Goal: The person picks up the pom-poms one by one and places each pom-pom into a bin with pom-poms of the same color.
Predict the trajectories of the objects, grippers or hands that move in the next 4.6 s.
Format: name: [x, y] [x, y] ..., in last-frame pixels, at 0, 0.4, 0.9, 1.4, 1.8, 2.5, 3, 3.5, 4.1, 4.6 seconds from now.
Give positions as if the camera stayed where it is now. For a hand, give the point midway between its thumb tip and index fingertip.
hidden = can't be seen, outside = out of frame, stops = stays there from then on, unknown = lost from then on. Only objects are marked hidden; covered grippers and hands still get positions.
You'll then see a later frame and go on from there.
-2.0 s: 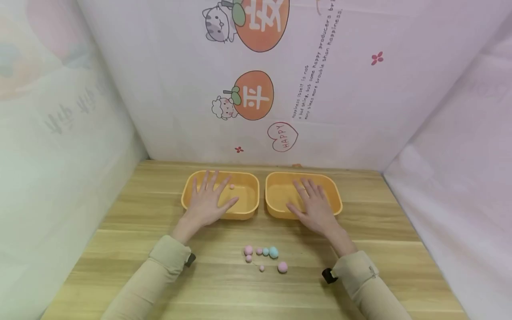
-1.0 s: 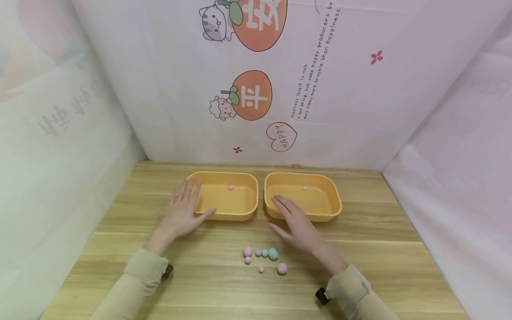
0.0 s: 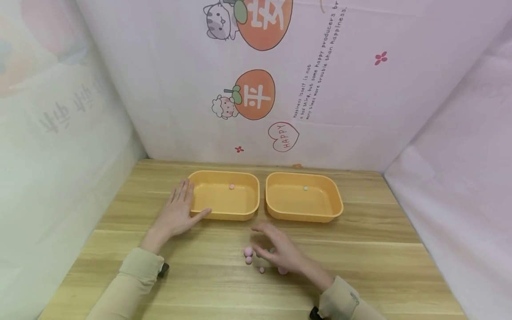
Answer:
large pink pom-pom: [248, 252] [248, 252] [248, 251] [248, 250] [249, 249] [251, 239] [253, 231] [252, 220] [250, 208] [246, 200]
right hand: [258, 238] [252, 245] [250, 251] [250, 251] [252, 251] [253, 241] [255, 232] [255, 222] [252, 209] [248, 200]

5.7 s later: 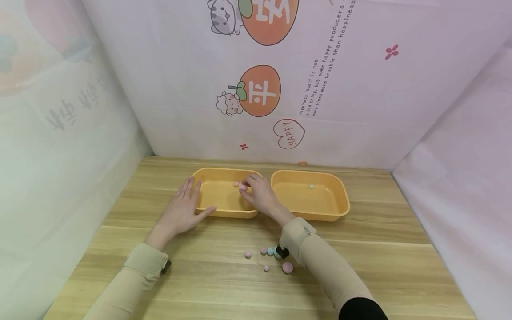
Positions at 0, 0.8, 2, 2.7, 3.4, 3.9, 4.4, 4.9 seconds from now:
right hand: [246, 188] [247, 187] [250, 205] [253, 228] [251, 248] [250, 258] stops

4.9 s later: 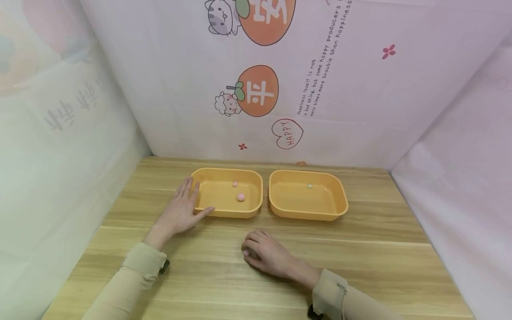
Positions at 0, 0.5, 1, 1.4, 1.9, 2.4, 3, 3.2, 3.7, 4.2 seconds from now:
small pink pom-pom: [246, 252] [248, 249] [249, 241] [249, 232] [249, 220] [247, 200] [248, 192] [247, 189] [247, 185] [239, 186]
right hand: [249, 254] [251, 251] [253, 243] [253, 234] [252, 221] [251, 202] [251, 192] [251, 190] stops

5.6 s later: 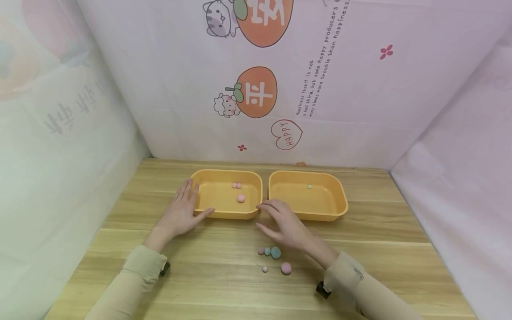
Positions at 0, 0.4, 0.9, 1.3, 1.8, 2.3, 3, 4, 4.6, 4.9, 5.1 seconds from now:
large pink pom-pom: [286, 268] [286, 268] [286, 268] [286, 268] [286, 268] [285, 269] [285, 268] [279, 242] [273, 228] [269, 225] [267, 222]
right hand: [262, 217] [266, 228] [277, 243] [283, 251] [285, 262] [286, 276] [286, 272] [281, 243] [275, 228] [272, 226] [269, 222]

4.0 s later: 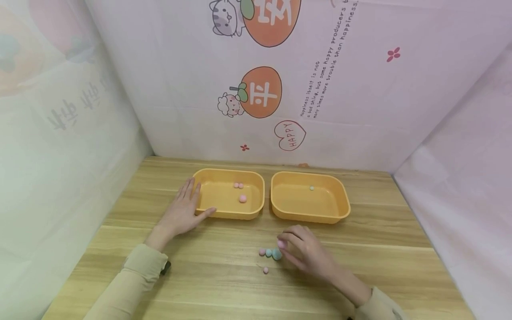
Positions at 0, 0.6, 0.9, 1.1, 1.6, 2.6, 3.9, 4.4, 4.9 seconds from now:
large pink pom-pom: [282, 244] [275, 229] [272, 226] [270, 224] [260, 213] [253, 192] [249, 186] [251, 192] [251, 192]
right hand: [284, 244] [278, 230] [275, 227] [272, 224] [263, 214] [256, 193] [252, 187] [253, 189] [255, 204]

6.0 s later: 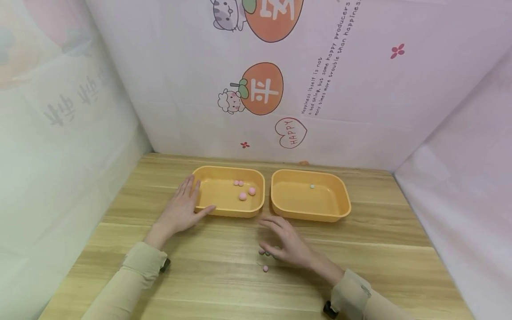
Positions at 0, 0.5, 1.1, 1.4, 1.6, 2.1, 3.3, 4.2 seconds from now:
small pink pom-pom: [262, 251] [262, 251] [262, 250] [262, 249] [261, 250] [261, 244] [252, 221] [248, 198]
right hand: [264, 234] [265, 246] [266, 252] [265, 251] [265, 251] [265, 246] [256, 222] [253, 201]

